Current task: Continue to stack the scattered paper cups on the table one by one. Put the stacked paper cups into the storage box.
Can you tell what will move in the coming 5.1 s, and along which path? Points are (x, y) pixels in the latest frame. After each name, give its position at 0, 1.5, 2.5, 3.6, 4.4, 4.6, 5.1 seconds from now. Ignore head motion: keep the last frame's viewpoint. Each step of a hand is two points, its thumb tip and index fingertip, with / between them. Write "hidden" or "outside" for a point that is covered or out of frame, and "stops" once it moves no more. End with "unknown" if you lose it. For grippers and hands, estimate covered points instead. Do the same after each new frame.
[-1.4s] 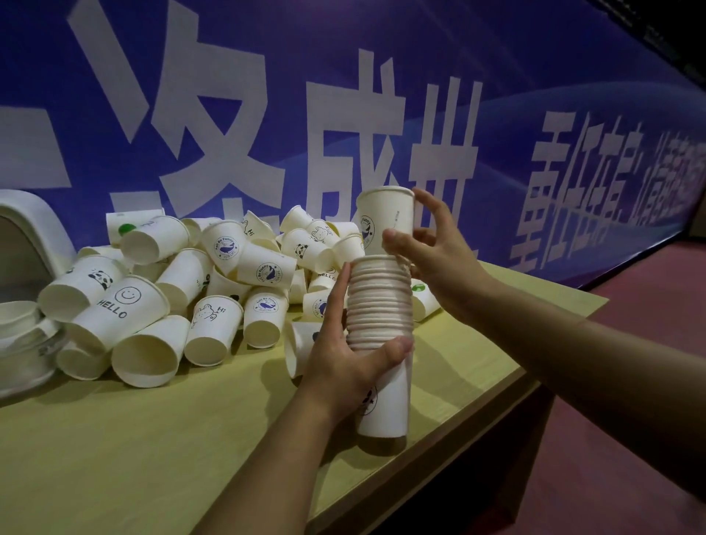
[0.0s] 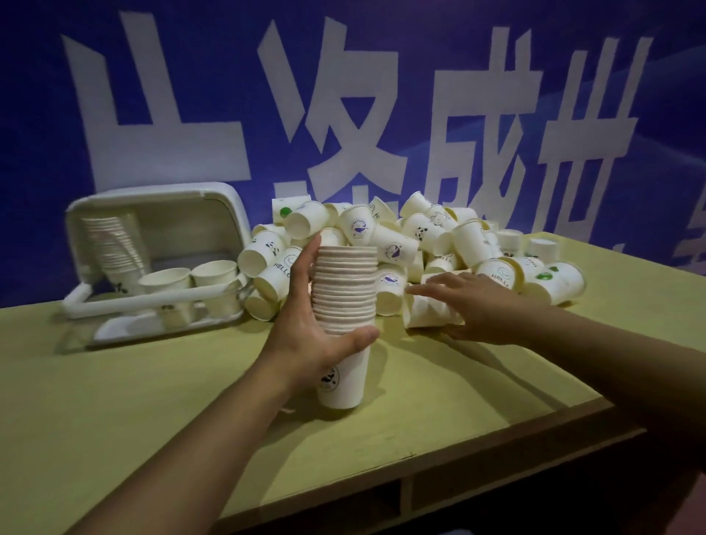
tall stack of paper cups: (344, 325) (32, 214) (143, 239) (149, 234) (112, 241) stops
white paper cup with dark print: (346, 252) (91, 151) (153, 212) (152, 208) (133, 214) (127, 213) (127, 212)
left hand: (377, 333)/(319, 234) (159, 235)/(47, 145) (186, 265)/(124, 209) (188, 256)/(130, 232) (112, 211)/(118, 217) (116, 223)/(128, 197) (114, 243)/(132, 213)
right hand: (432, 331)/(403, 282) (226, 323)/(211, 315) (221, 326)/(205, 327) (223, 328)/(206, 330) stops

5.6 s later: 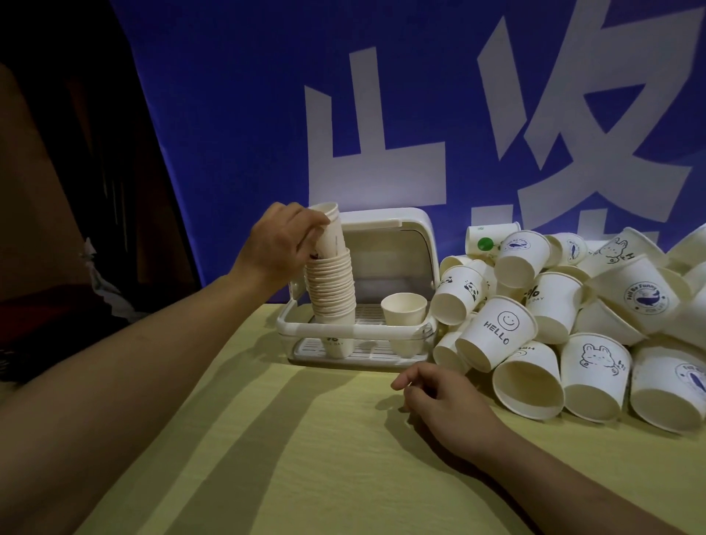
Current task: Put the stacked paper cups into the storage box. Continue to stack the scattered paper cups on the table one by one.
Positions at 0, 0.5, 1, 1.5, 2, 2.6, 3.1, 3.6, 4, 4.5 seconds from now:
tall stack of paper cups: (332, 300) (332, 300) (332, 300) (338, 290) (360, 276) (359, 277) (363, 282) stops
white paper cup with dark print: (325, 229) (393, 258) (404, 302) (397, 301) stops
left hand: (317, 228)/(316, 219) (383, 258)/(386, 243) (404, 302)/(413, 294) (355, 302)/(310, 251) (372, 285)/(342, 243) (355, 261)/(322, 237) (618, 420)/(625, 401) outside outside outside
right hand: (409, 386)/(393, 388) (412, 390)/(395, 391) (410, 389)/(394, 390) (410, 389)/(394, 390) (412, 388)/(396, 390) (412, 385)/(396, 388) (668, 457)/(639, 438) outside outside outside

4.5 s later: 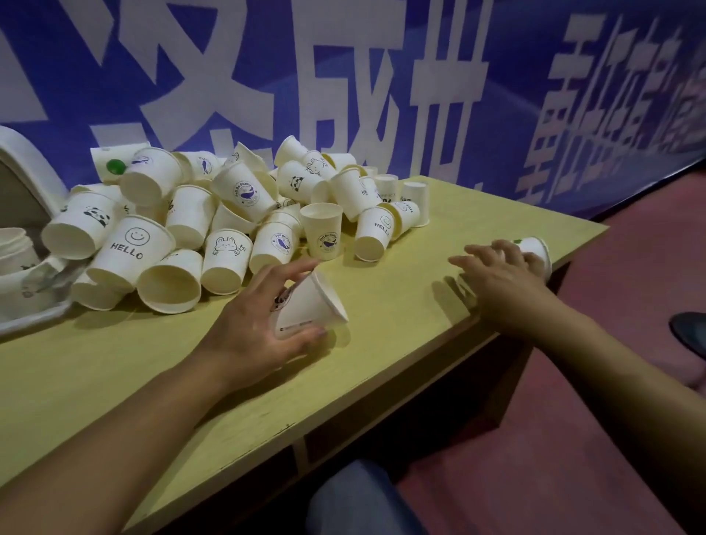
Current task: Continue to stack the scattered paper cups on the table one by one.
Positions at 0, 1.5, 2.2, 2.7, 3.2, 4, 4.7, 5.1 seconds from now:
panda paper cup with small text: (308, 308) (292, 308) (284, 303) (285, 302) (274, 298) (258, 294) (371, 257) (341, 247)
paper cup with green print: (513, 265) (348, 268) (296, 230) (314, 226) (275, 224) (254, 246) hidden hidden
HELLO smiley paper cup: (374, 233) (374, 233) hidden hidden hidden (371, 224) (372, 197) (343, 210)
left hand: (325, 335)/(320, 259) (303, 317)/(309, 264) (300, 309)/(293, 244) (300, 308)/(296, 251) (289, 293)/(260, 224) (279, 291)/(246, 237) (392, 251)/(348, 189) (363, 244)/(328, 197)
right hand: (468, 299)/(446, 253) (345, 278)/(351, 240) (299, 241)/(323, 179) (311, 220)/(333, 173) (299, 228)/(315, 224) (368, 227)/(386, 214) (381, 204)/(391, 163) (406, 212)/(397, 188)

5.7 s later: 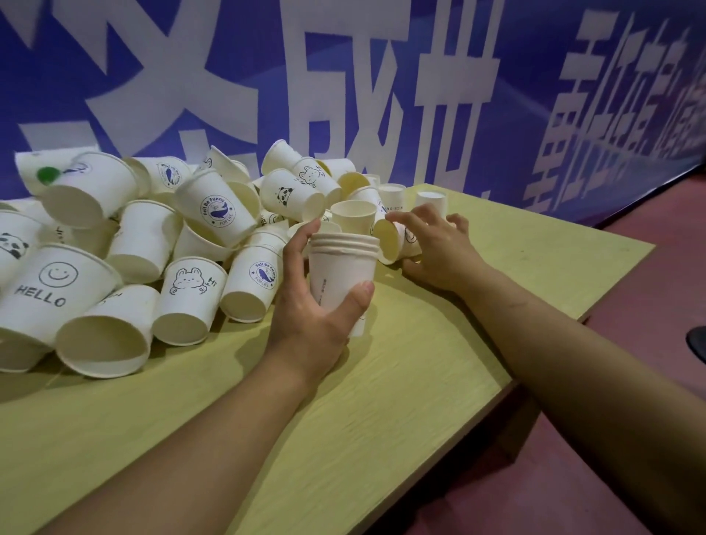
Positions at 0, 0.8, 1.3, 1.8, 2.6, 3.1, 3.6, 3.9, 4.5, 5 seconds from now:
panda paper cup with small text: (341, 291) (367, 292) (350, 285) (340, 278) (348, 292) (344, 290) (306, 274) (310, 275) (343, 277) (336, 275)
HELLO smiley paper cup: (397, 239) (412, 208) (368, 232) hidden hidden hidden hidden hidden hidden hidden
Bear paper cup: (430, 204) (430, 204) (430, 204) (431, 206) (345, 188) (340, 199) (296, 222) hidden hidden hidden
white printed paper cup: (353, 216) (353, 216) (353, 216) (353, 216) (353, 216) (353, 216) (353, 216) (363, 235) (354, 191) (335, 214)
left hand: (370, 285)/(319, 218) (399, 306)/(364, 221) (380, 295)/(320, 204) (373, 290)/(324, 214) (374, 272)/(328, 210) (372, 271)/(312, 219) (337, 254)/(273, 214) (343, 256)/(278, 210) (376, 281)/(327, 207) (367, 276)/(300, 198)
right hand: (400, 261)/(390, 213) (399, 216)/(430, 173) (400, 220)/(368, 225) (413, 218)/(428, 181) (377, 205)/(384, 199) (368, 215)/(361, 170) (368, 240)/(369, 205) (376, 224)/(373, 214) (397, 182)/(391, 172) (368, 212)/(358, 204)

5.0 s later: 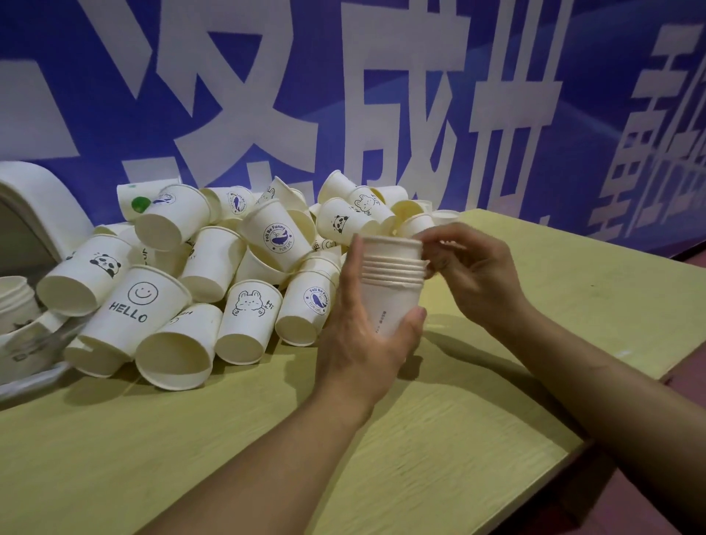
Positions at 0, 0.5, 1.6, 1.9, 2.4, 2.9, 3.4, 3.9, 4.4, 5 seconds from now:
panda paper cup with small text: (389, 307) (321, 282) (389, 306) (378, 305) (363, 295) (356, 295) (359, 294) (381, 302) (365, 308) (365, 309)
paper cup with blue round logo: (363, 272) (363, 272) (417, 216) (365, 229) (353, 245) hidden hidden hidden hidden hidden
paper cup with blue round logo: (416, 226) (416, 226) (416, 226) (416, 226) (416, 226) (418, 242) (416, 244) (435, 199) (363, 251) hidden
paper cup with percent sign: (446, 218) (446, 218) (446, 218) (446, 218) (446, 218) (446, 218) (446, 218) (446, 218) (446, 218) (448, 235)
left hand: (422, 309)/(358, 231) (361, 276)/(272, 232) (423, 316)/(373, 236) (414, 309)/(349, 234) (394, 295)/(322, 229) (387, 288)/(317, 227) (394, 293)/(322, 227) (414, 311)/(359, 238) (401, 305)/(328, 227) (402, 305)/(334, 244)
right hand: (424, 244)/(414, 235) (394, 276)/(399, 234) (432, 215)/(457, 193) (396, 244)/(399, 224) (421, 230)/(407, 220) (410, 257)/(422, 209) (402, 266)/(415, 212) (417, 226)/(466, 170) (406, 239)/(378, 231) (450, 243)/(455, 209)

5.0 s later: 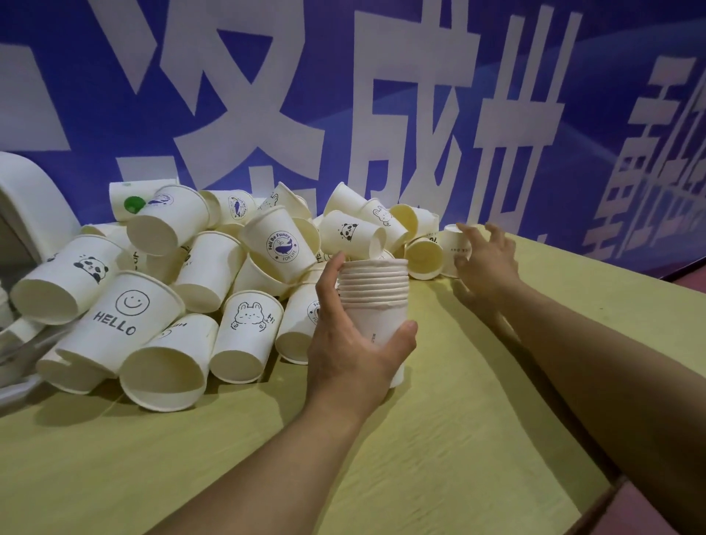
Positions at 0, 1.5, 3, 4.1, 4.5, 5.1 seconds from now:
panda paper cup with small text: (375, 328) (372, 331) (319, 401) (209, 335) (263, 361) (190, 336)
paper cup with percent sign: (456, 250) (363, 258) hidden hidden hidden hidden
panda paper cup: (352, 235) (352, 235) (331, 254) hidden hidden hidden
paper cup with blue whale logo: (278, 244) (278, 244) (278, 244) (283, 240) (266, 183) (152, 240)
left hand: (414, 325)/(344, 257) (411, 318)/(334, 246) (358, 367)/(268, 248) (252, 294)/(126, 233) (310, 329)/(208, 234) (233, 294)/(78, 229)
right hand: (456, 259)/(462, 224) (407, 257)/(395, 244) (370, 239)/(350, 243) (268, 263)/(270, 198) (267, 193)/(295, 122) (286, 287)/(314, 252)

